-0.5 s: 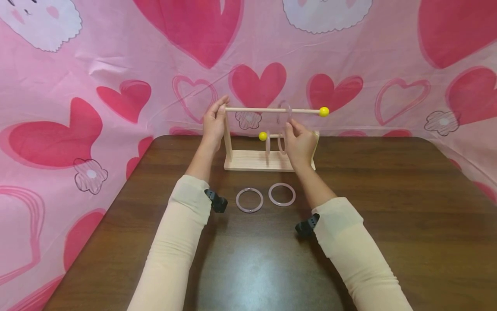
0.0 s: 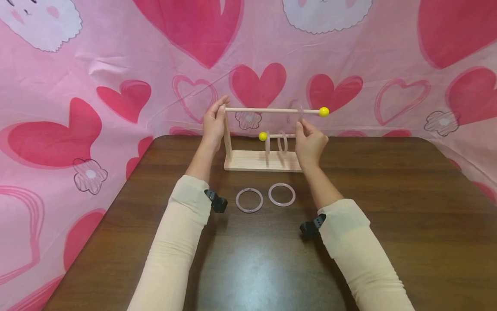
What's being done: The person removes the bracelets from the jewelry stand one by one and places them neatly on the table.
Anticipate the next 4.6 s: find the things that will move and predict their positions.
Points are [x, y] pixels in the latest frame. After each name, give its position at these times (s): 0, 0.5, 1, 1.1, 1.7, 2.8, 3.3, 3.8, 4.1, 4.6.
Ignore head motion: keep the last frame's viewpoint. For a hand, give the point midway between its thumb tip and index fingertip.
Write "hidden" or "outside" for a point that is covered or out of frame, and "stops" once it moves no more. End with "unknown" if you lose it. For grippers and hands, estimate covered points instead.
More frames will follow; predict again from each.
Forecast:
translucent mauve bracelet: [296, 115] [308, 115] [316, 114] [316, 114] [328, 116] [347, 115] [347, 121] [340, 134] [333, 146] [324, 168]
right hand: [302, 119] [313, 119] [320, 119] [321, 119] [334, 120] [353, 122] [358, 127] [354, 137] [348, 145] [337, 165]

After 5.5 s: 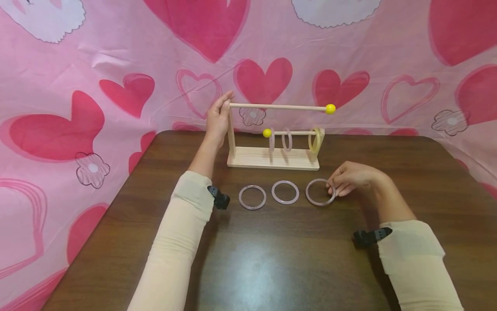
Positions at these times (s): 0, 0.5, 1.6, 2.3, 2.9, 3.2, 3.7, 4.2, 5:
pale pink bracelet: [272, 147] [272, 147] [272, 147] [272, 147] [272, 147] [272, 147] [272, 147] [269, 146] [268, 137]
right hand: [332, 188] [331, 188] [327, 177] [301, 165] [279, 146] [275, 144] [272, 146] [272, 143] [272, 139]

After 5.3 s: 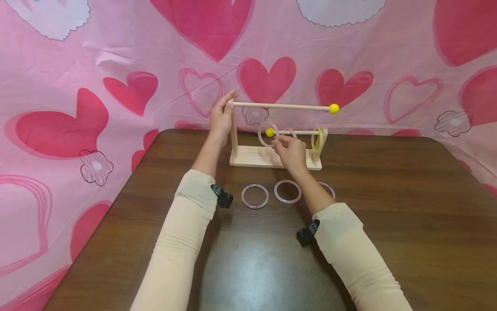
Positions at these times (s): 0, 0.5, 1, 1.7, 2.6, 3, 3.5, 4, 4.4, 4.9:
pale pink bracelet: [268, 134] [265, 136] [274, 137] [295, 137] [312, 139] [318, 144] [329, 149] [334, 164] [341, 174] [350, 185]
right hand: [274, 138] [275, 140] [283, 141] [306, 139] [322, 139] [332, 144] [340, 149] [346, 163] [354, 173] [363, 184]

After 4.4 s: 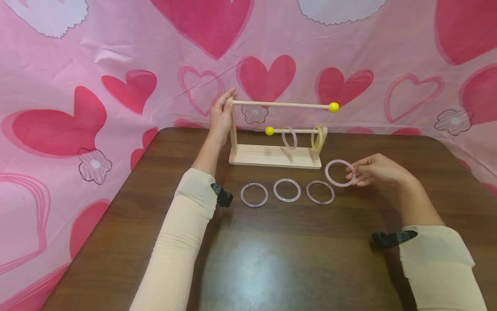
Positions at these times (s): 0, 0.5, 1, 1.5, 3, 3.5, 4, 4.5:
pale pink bracelet: [340, 173] [350, 183] [353, 190] [355, 193] stops
right hand: [353, 172] [363, 183] [366, 189] [370, 192] [346, 143] [325, 145] [305, 144] [295, 143]

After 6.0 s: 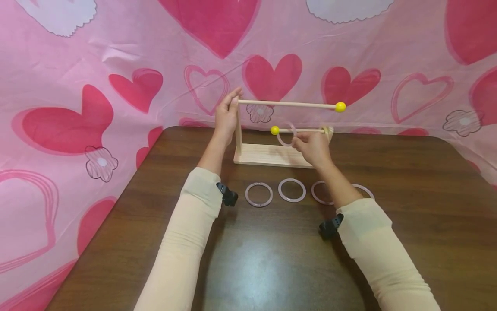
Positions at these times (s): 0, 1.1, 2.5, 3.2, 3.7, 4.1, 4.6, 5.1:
pale pink bracelet: [287, 134] [282, 133] [305, 144] [322, 144] [340, 145] [346, 149] [353, 156] [362, 167]
right hand: [295, 138] [293, 137] [318, 145] [335, 146] [353, 147] [362, 152] [370, 158] [378, 168]

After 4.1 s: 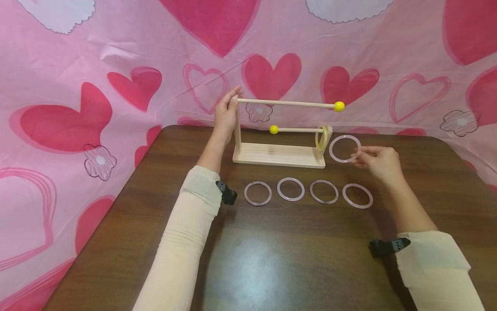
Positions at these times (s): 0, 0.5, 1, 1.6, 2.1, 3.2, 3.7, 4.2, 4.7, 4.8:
pale pink bracelet: [345, 149] [352, 155] [360, 167] [373, 182] [385, 192] [391, 198] stops
right hand: [360, 151] [368, 157] [376, 168] [387, 184] [399, 197] [410, 204] [409, 198] unknown

